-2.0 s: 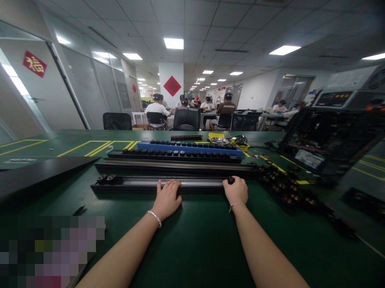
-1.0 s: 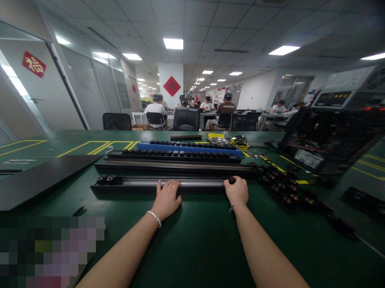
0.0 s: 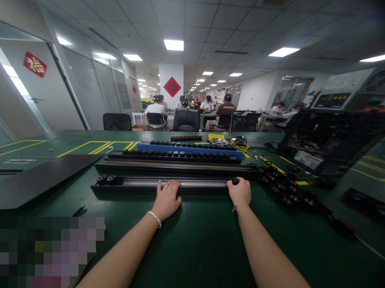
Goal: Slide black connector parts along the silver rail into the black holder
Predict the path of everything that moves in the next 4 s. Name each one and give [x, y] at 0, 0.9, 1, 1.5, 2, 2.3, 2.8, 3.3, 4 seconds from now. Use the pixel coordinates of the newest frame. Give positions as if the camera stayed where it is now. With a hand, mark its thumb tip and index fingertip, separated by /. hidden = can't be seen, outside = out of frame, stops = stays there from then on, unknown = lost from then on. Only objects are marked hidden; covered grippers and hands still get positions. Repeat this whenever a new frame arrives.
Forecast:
small black connector: [235, 181] [240, 181] [241, 181] [286, 193] [325, 210] hidden hidden hidden hidden
small black connector: [111, 178] [111, 178] [111, 178] [111, 178] [111, 178] [112, 178] [113, 177] [117, 177] [122, 177]
left hand: [179, 196]/[182, 186] [178, 196]/[182, 186] [178, 196]/[182, 186] [179, 197]/[182, 185] [176, 188]/[175, 180] [127, 169]/[122, 168] [117, 178]/[109, 178] unknown
right hand: [231, 181]/[235, 179] [236, 181]/[240, 180] [238, 181]/[242, 180] [279, 193]/[283, 189] [310, 214]/[322, 214] [306, 213]/[316, 210] [241, 187]/[241, 190] [232, 182]/[231, 183] [230, 184]/[229, 185]

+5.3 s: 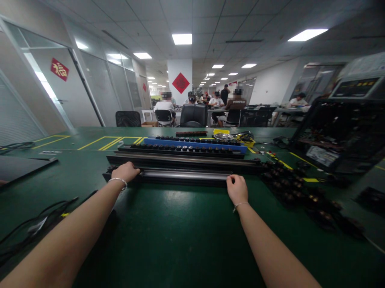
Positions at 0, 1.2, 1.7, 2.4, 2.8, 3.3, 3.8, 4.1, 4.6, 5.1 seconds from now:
small black connector: [136, 168] [143, 169] [143, 169] [145, 170] [146, 170] [148, 170] [150, 170] [152, 171] [156, 171] [159, 171]
left hand: [140, 170]/[134, 169] [148, 171]/[140, 170] [148, 171]/[140, 170] [150, 171]/[143, 170] [150, 171]/[144, 170] [152, 171]/[148, 171] [154, 172]/[150, 171] [156, 172]/[152, 171] [160, 172]/[157, 173] [161, 173]/[158, 171]

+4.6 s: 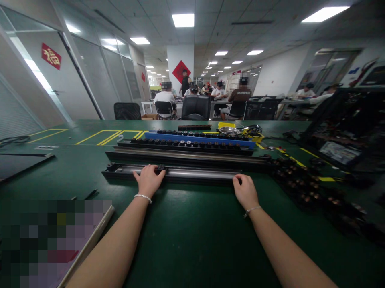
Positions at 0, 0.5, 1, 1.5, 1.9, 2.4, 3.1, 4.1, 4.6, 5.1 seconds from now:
small black connector: [159, 170] [162, 170] [164, 170] [169, 170] [173, 170] [176, 169] [183, 171] [187, 171] [188, 171] [191, 171]
left hand: [164, 170]/[160, 171] [165, 171]/[161, 169] [165, 172]/[163, 169] [170, 173]/[167, 170] [172, 173]/[171, 170] [173, 174]/[172, 170] [179, 180]/[179, 173] [182, 184]/[184, 175] [183, 186]/[185, 175] [185, 189]/[188, 176]

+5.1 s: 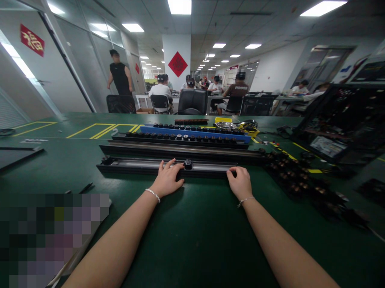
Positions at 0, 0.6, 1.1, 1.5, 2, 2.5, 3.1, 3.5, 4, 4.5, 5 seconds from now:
small black connector: [188, 164] [191, 164] [195, 164] [196, 165] [200, 165] [207, 165] [215, 165] [216, 165] [220, 165] [225, 166] [229, 166]
right hand: [229, 171]/[229, 172] [208, 170]/[207, 167] [192, 166]/[196, 163] [194, 166]/[198, 163] [198, 166]/[201, 163] [204, 166]/[208, 164] [212, 166]/[215, 164] [213, 166]/[216, 164] [217, 166]/[220, 164] [223, 167]/[225, 164] [226, 167]/[229, 164]

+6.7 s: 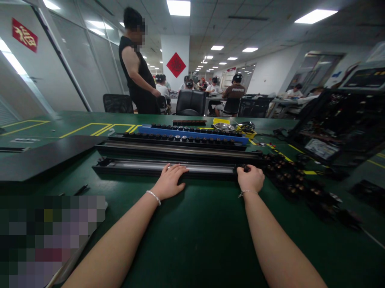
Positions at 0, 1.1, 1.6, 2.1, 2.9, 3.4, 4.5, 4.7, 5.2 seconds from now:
small black connector: [103, 162] [103, 162] [103, 160] [105, 160] [107, 160] [114, 160] [129, 161] [132, 161] [136, 161]
left hand: [183, 184]/[189, 171] [147, 159]/[142, 152] [112, 160]/[95, 160] unknown
right hand: [243, 168]/[246, 167] [254, 186]/[254, 186] [232, 175]/[232, 171] [232, 176]/[229, 172] stops

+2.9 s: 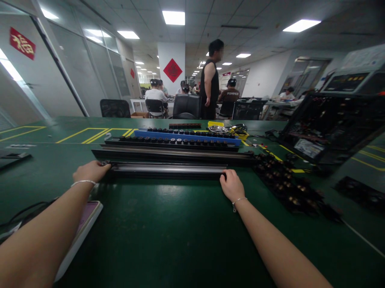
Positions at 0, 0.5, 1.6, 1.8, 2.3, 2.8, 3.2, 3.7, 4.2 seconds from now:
small black connector: [103, 163] [110, 163] [125, 164] [127, 163] [132, 164] [137, 164] [139, 164] [141, 164] [144, 164]
left hand: [113, 164]/[102, 168] [117, 164]/[107, 168] [131, 165]/[122, 169] [133, 165]/[125, 169] [137, 165]/[129, 169] [142, 165]/[134, 169] [143, 165]/[136, 168] [145, 166]/[138, 168] [147, 166]/[141, 168]

